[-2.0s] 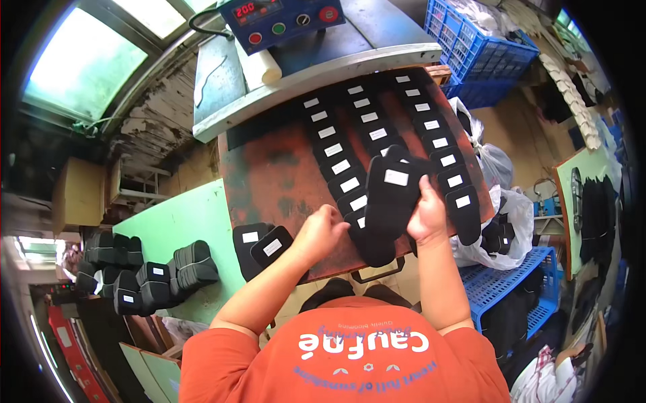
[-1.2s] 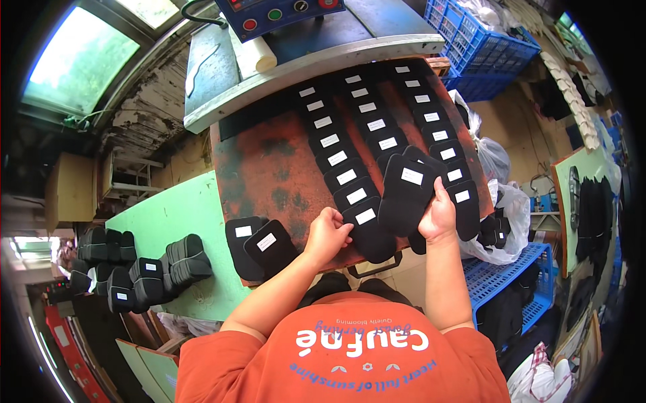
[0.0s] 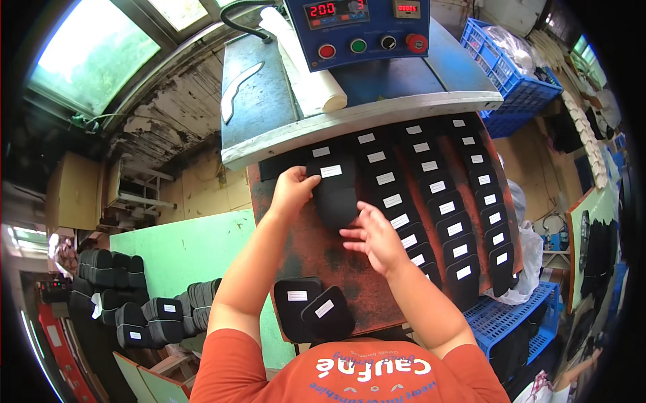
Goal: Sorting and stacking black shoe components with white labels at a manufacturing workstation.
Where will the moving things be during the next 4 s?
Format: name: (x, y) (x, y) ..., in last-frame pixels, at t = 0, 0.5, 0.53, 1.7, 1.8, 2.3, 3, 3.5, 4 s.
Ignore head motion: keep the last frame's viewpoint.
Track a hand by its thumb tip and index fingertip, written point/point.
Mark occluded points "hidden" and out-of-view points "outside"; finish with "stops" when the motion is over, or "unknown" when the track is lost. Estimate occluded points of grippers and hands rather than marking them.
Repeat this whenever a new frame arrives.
stack of black labeled shoe pieces: (328, 314) (331, 309) (331, 309) (334, 303) (330, 298) (360, 314) (405, 275) (376, 262) (385, 269)
black shoe piece with white label: hidden hidden hidden hidden hidden hidden hidden (370, 263) (339, 216)
left hand: (320, 178)/(316, 178) (282, 202)/(273, 200) (275, 221)/(267, 220) (324, 310)/(310, 278) (321, 305)/(307, 272) (351, 306)/(319, 288) (321, 197)/(314, 192) (348, 241)/(348, 234) (353, 241)/(349, 230)
right hand: (359, 214)/(350, 209) (337, 314)/(347, 267) (336, 314)/(346, 268) (334, 303)/(350, 255) (325, 309)/(337, 251) (376, 310)/(350, 283) (432, 278)/(407, 254) (396, 265)/(397, 236) (407, 267)/(404, 242)

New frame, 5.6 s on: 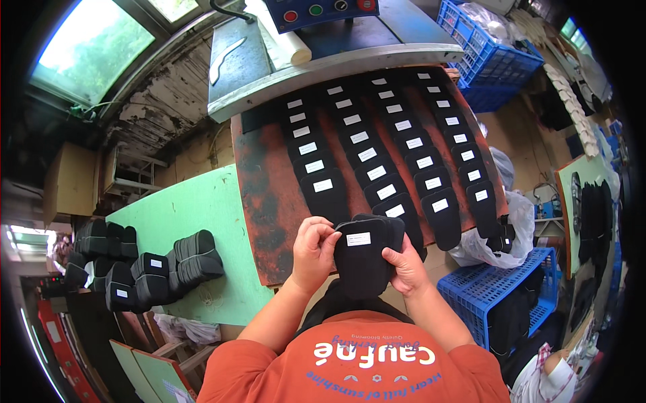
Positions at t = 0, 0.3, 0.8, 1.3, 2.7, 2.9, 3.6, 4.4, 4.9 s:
stack of black labeled shoe pieces: (366, 255) (397, 251) (408, 237) (352, 205) (305, 174) (298, 179) (323, 186) (330, 217) hidden
black shoe piece with white label: (360, 258) (332, 226) (326, 210) stops
black shoe piece with white label: hidden hidden hidden (278, 163) (253, 121) stops
black shoe piece with white label: hidden hidden hidden hidden (264, 163) (256, 149) stops
black shoe piece with white label: hidden hidden hidden hidden hidden (284, 181) (261, 166) stops
black shoe piece with white label: hidden hidden hidden hidden hidden hidden (275, 200) (266, 183) (266, 183)
black shoe piece with white label: hidden hidden hidden hidden hidden hidden hidden (291, 233) (291, 252)
left hand: (333, 231)/(331, 233) (308, 204)/(305, 205) (320, 232)/(316, 224) (266, 167)/(269, 167) (251, 157)/(244, 152) (268, 170)/(265, 162) (258, 198)/(249, 189) (273, 231)/(268, 223) (274, 248)/(269, 238)
right hand: (382, 250)/(385, 225) (415, 246)/(412, 222) (434, 234)/(416, 213) (380, 199)/(364, 181) (326, 158)/(319, 150) (321, 161)/(317, 152) (349, 166)/(328, 164) (347, 199)/(329, 196) (361, 269)/(351, 273)

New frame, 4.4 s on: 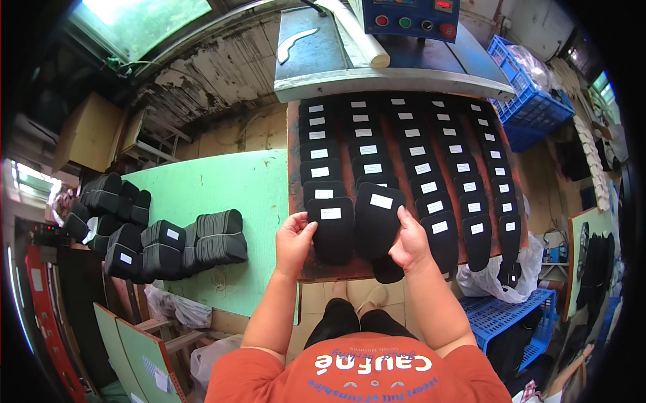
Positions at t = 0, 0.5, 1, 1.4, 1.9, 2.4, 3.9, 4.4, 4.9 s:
red sliding press tray: (406, 176) (406, 176) (403, 169) (389, 132) (378, 111) (382, 105) stops
bundle of black shoe pieces: (124, 251) (124, 251) (124, 251) (124, 251) (124, 251) (124, 256) (273, 204) (238, 210) (209, 213)
black shoe piece with white label: (332, 230) (327, 249) (334, 240) (334, 240) hidden hidden hidden hidden hidden
left hand: (315, 224)/(310, 215) (310, 242)/(307, 231) (305, 249)/(293, 240) (215, 258)/(198, 255) (131, 258)/(114, 266) (145, 290)/(121, 297) (291, 284)/(287, 284) (253, 243)/(218, 228) (212, 254)/(190, 244)
right hand: (398, 206)/(380, 200) (394, 277)/(382, 280) (430, 265)/(422, 270) (421, 178)/(416, 184) (417, 131)/(415, 137) (414, 120)/(412, 124) (290, 173)/(281, 182) (264, 181)/(266, 178) (248, 217)/(250, 173)

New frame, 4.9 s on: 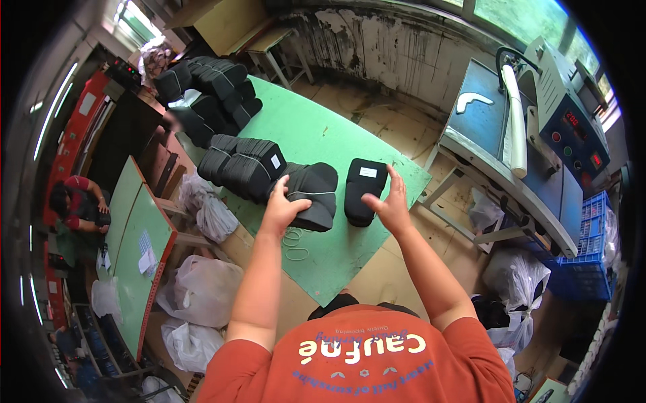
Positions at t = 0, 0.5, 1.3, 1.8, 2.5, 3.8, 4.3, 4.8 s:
red sliding press tray: (502, 190) (502, 190) (502, 190) (502, 190) (502, 200) (484, 260) stops
bundle of black shoe pieces: (312, 196) (314, 247) (403, 238) (408, 208) (348, 197) stops
thick stack of black shoe pieces: hidden hidden hidden hidden hidden (461, 313) (471, 343) (493, 309)
left hand: (305, 203)/(287, 179) (297, 236)/(316, 236) (391, 268)/(397, 253) (348, 289)/(344, 286) (347, 300)/(363, 283) (491, 279)/(486, 261) (485, 334)/(491, 324) (512, 249)/(506, 248)
right hand: (361, 199)/(387, 167) (344, 281)/(317, 308) (403, 237)/(419, 194) (421, 198)/(422, 192) (502, 229)/(490, 221) (457, 327)/(458, 327) (464, 355)/(472, 344) (484, 320)/(501, 317)

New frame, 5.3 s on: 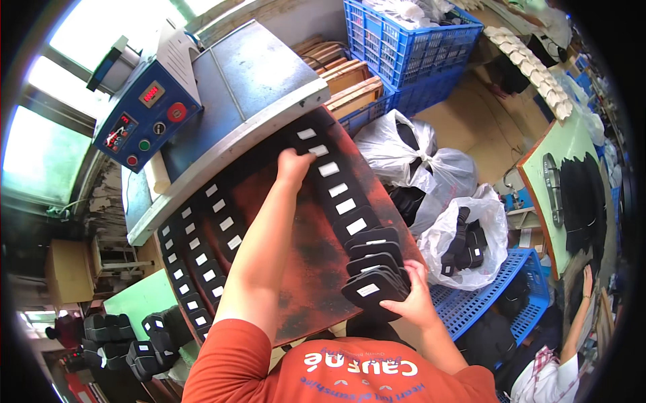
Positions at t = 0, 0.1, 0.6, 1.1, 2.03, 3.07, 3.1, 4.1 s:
thick stack of black shoe pieces: (376, 274) (369, 270) (310, 255) (321, 263) (349, 301) (484, 292) (484, 289) hidden
left hand: (313, 155)/(302, 156) (331, 192)/(335, 190) (266, 203)/(288, 198) (305, 221)/(318, 232) (330, 282)/(337, 270) (433, 317)/(445, 305) (432, 309)/(442, 296) (251, 235)/(250, 234)
right hand: (381, 307)/(397, 269) (378, 304)/(390, 266) (345, 292)/(332, 251) (343, 291)/(330, 244) (380, 313)/(358, 280) (484, 305)/(494, 265) (488, 303)/(496, 264) (271, 276)/(280, 239)

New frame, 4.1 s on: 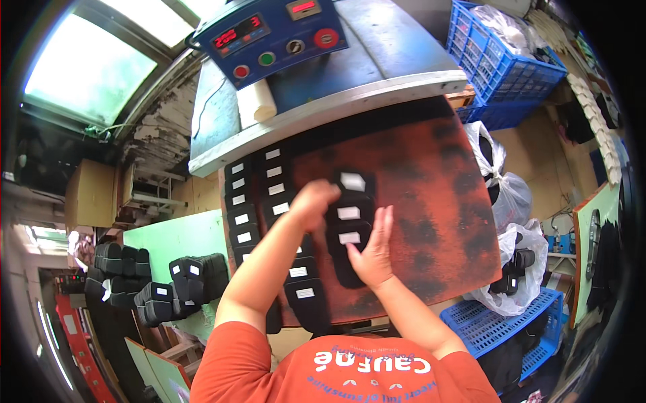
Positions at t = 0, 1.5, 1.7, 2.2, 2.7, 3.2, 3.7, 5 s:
thick stack of black shoe pieces: (351, 230) (350, 280) (347, 276) (348, 279) (330, 256) (331, 256) (351, 260) (291, 289)
left hand: (339, 198)/(335, 197) (283, 224)/(282, 209) (241, 181)/(230, 181) (246, 261)/(253, 251) (321, 263)/(329, 243) (292, 223)/(316, 207) (309, 250)/(338, 221) (239, 319)/(238, 319)
right hand: (350, 245)/(382, 209) (357, 290)/(369, 252) (358, 288)/(365, 246) (365, 289)/(359, 257) (332, 289)/(355, 240) (356, 292)/(336, 248) (373, 287)/(366, 242) (313, 307)/(293, 280)

